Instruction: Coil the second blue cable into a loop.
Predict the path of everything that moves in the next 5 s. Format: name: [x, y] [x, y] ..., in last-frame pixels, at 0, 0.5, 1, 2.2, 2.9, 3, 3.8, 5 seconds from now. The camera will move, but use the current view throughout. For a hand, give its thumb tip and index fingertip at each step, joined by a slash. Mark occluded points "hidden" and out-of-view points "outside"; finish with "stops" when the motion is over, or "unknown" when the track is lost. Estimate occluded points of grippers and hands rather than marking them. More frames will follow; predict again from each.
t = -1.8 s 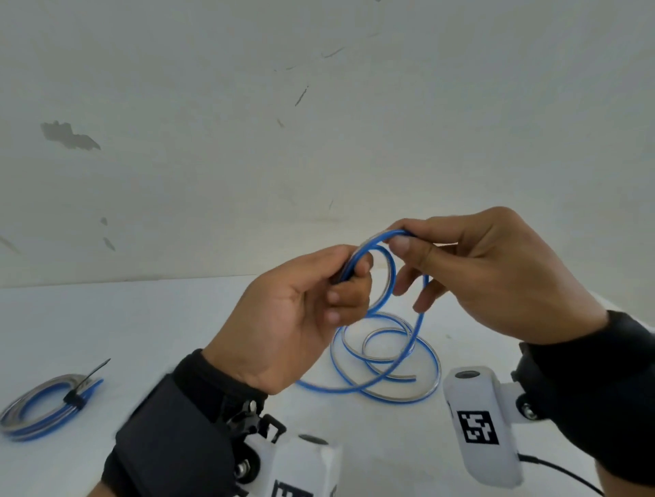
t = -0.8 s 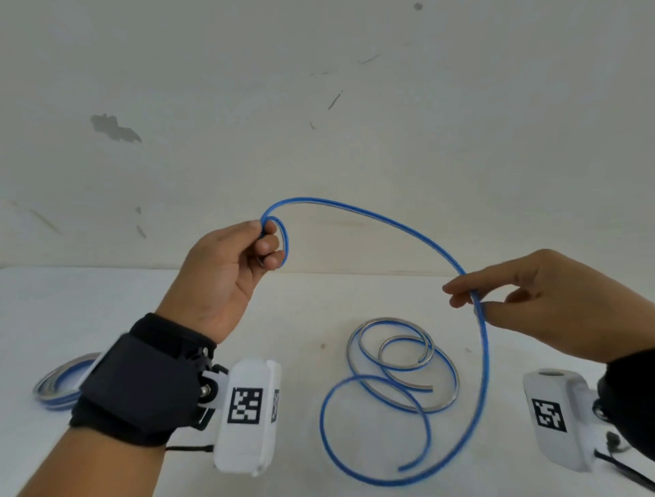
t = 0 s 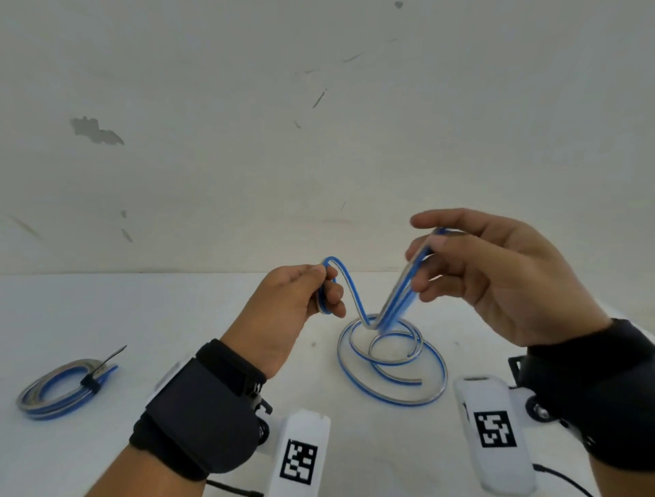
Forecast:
blue and grey cable: [368, 292] [381, 310] [372, 293] [343, 269] [374, 313] [379, 333] [361, 300] [350, 292]
left hand: [320, 266]/[337, 279] [362, 288]/[374, 306] [344, 258]/[360, 292] [283, 259]/[299, 260] [348, 282]/[372, 302] [363, 290]/[381, 312] [331, 268]/[347, 296] [318, 270]/[342, 280]
right hand: [433, 239]/[414, 226] [372, 274]/[374, 281] [463, 225]/[454, 242] [452, 254]/[439, 253] [383, 282]/[373, 273] [374, 288]/[371, 283] [469, 227]/[488, 246] [401, 277]/[411, 237]

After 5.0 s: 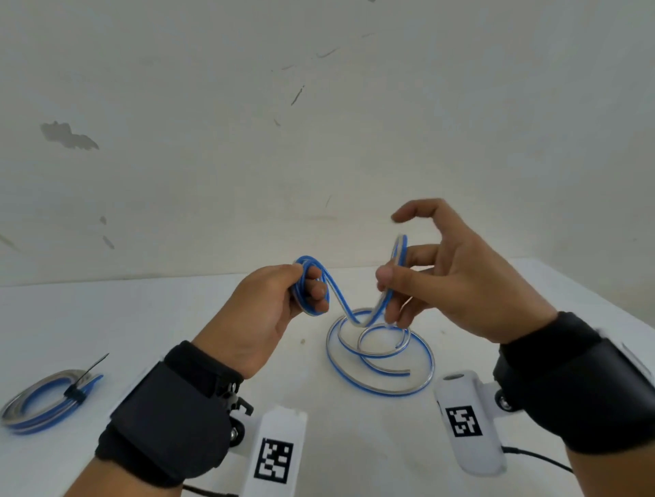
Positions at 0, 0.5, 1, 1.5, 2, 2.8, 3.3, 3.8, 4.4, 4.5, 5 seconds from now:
blue and grey cable: [333, 287] [365, 319] [370, 324] [323, 285] [301, 270] [339, 292] [362, 299] [358, 319] [333, 300] [333, 296] [325, 277]
left hand: [301, 267]/[324, 276] [343, 275]/[368, 302] [360, 265]/[364, 317] [302, 252]/[314, 278] [276, 246]/[293, 259] [342, 302]/[356, 316] [348, 325]/[373, 307] [335, 295]/[361, 311] [326, 275]/[337, 290] [328, 250]/[338, 285] [299, 233]/[329, 268]
right hand: [381, 270]/[390, 229] [362, 277]/[368, 273] [382, 253]/[399, 275] [432, 231]/[451, 241] [397, 312]/[383, 304] [343, 261]/[345, 296] [356, 269]/[351, 257] [370, 270]/[352, 270] [401, 281]/[390, 289] [385, 304]/[376, 306] [345, 272]/[337, 299]

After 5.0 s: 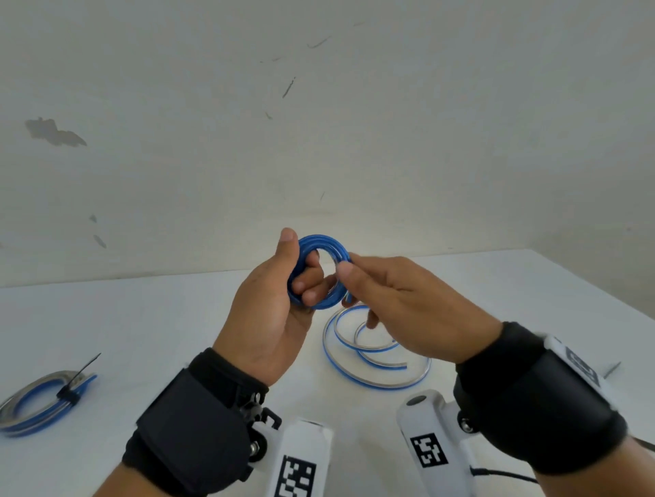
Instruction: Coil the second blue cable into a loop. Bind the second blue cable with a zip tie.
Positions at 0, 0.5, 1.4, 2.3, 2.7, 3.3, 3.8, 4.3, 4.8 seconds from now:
blue and grey cable: [318, 272] [336, 297] [418, 378] [401, 349] [346, 297] [367, 328] [382, 344] [385, 346] [385, 350]
black zip tie: [643, 444] [643, 444] [643, 444] [537, 306] [387, 300] [392, 316] [394, 319] stops
left hand: [291, 227]/[323, 262] [311, 254]/[336, 255] [420, 316]/[418, 338] [390, 291]/[391, 303] [326, 250]/[323, 274] [355, 278]/[375, 270] [380, 290]/[401, 282] [382, 292]/[403, 283] [385, 295]/[407, 285]
right hand: [338, 266]/[331, 293] [351, 264]/[336, 270] [551, 368]/[569, 379] [525, 305]/[524, 293] [387, 320]/[372, 299] [412, 306]/[418, 282] [406, 310]/[405, 300] [412, 305]/[411, 298] [413, 307]/[411, 299]

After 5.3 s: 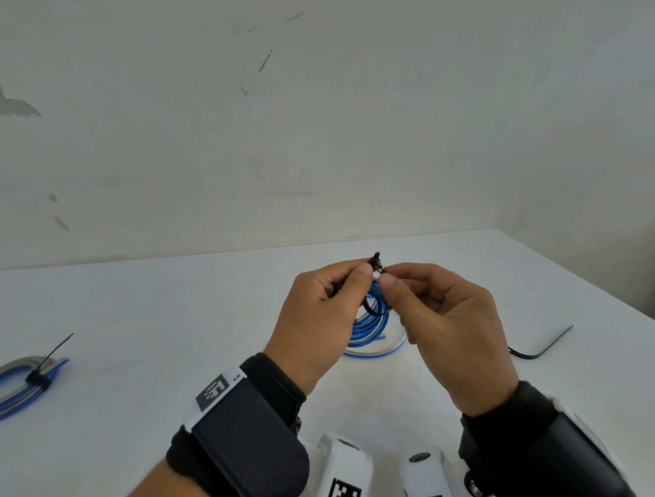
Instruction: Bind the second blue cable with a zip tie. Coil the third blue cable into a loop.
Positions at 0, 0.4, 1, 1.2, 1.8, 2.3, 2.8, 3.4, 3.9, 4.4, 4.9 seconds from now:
blue and grey cable: [368, 316] [372, 333] [378, 350] [378, 357] [368, 355] [386, 366] [297, 380] [149, 356] [95, 375] stops
blue and grey cable: [377, 341] [377, 341] [377, 341] [377, 341] [377, 341] [377, 341] [377, 341] [377, 341] [377, 341] [377, 341] [347, 342]
black zip tie: [375, 288] [378, 307] [393, 319] [397, 327] [398, 306] [415, 306] [325, 311] [113, 303] outside outside outside
left hand: [367, 264]/[388, 260] [375, 277]/[399, 291] [383, 292]/[407, 288] [392, 295]/[409, 313] [391, 301]/[397, 309] [407, 313]/[402, 326] [303, 316]/[304, 338] [67, 380]/[85, 364] outside/[2, 423] [202, 354]/[206, 353] [311, 340]/[305, 335]
right hand: [385, 279]/[381, 277] [387, 278]/[383, 271] [405, 271]/[402, 279] [399, 276]/[396, 284] [395, 277]/[382, 292] [413, 264]/[404, 301] [328, 255]/[328, 301] [117, 379]/[137, 354] [77, 391]/[74, 364] [312, 347]/[322, 334] [365, 364]/[369, 353]

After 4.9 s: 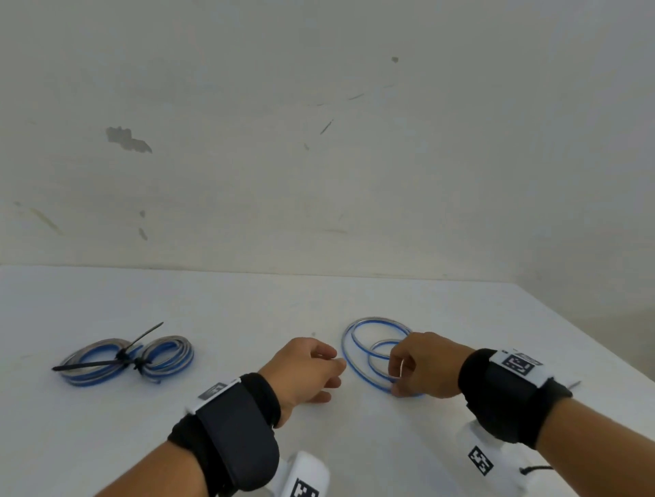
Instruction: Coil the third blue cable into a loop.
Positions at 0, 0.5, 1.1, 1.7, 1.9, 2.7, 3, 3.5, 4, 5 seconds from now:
blue and grey cable: [381, 355] [368, 356] [348, 314] [375, 336] [372, 334] [371, 331] [374, 331] [382, 324] [358, 296] [368, 308]
left hand: [345, 355]/[339, 351] [358, 307]/[364, 319] [312, 262]/[333, 255] [374, 307]/[370, 335] [377, 324]/[383, 331] [359, 273]/[381, 276] [362, 283]/[383, 279] [359, 266]/[370, 279] [282, 236]/[289, 234] [341, 268]/[357, 273]
right hand: [387, 384]/[391, 375] [377, 328]/[375, 324] [374, 267]/[361, 271] [376, 271]/[360, 272] [377, 272]/[354, 265] [379, 271]/[362, 258] [372, 274]/[362, 264] [399, 247]/[393, 254] [408, 308]/[393, 309] [398, 268]/[402, 241]

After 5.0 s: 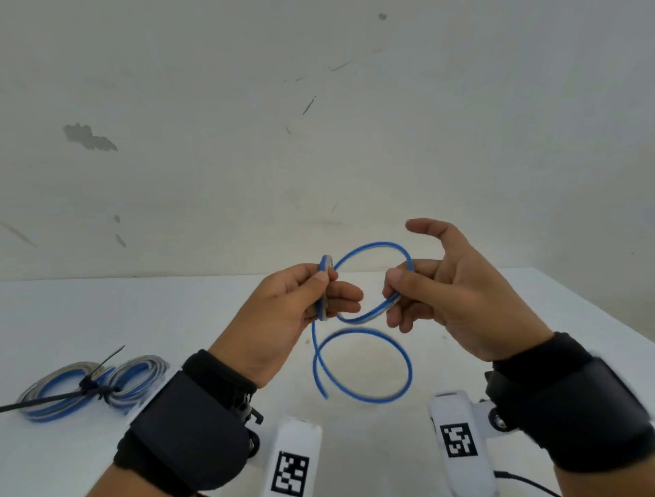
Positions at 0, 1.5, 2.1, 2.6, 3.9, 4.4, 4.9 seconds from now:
blue and grey cable: [360, 318] [358, 347] [350, 330] [351, 326] [345, 294] [351, 269] [358, 266]
left hand: [324, 272]/[344, 277] [349, 278]/[354, 317] [338, 289]/[350, 318] [331, 290]/[339, 319] [293, 278]/[305, 315] [271, 270]/[280, 310] [255, 263]/[266, 302]
right hand: [392, 270]/[397, 234] [360, 300]/[373, 296] [410, 282]/[414, 268] [431, 268]/[422, 267] [444, 251]/[476, 265] [508, 197]/[486, 228] [503, 210]/[486, 211]

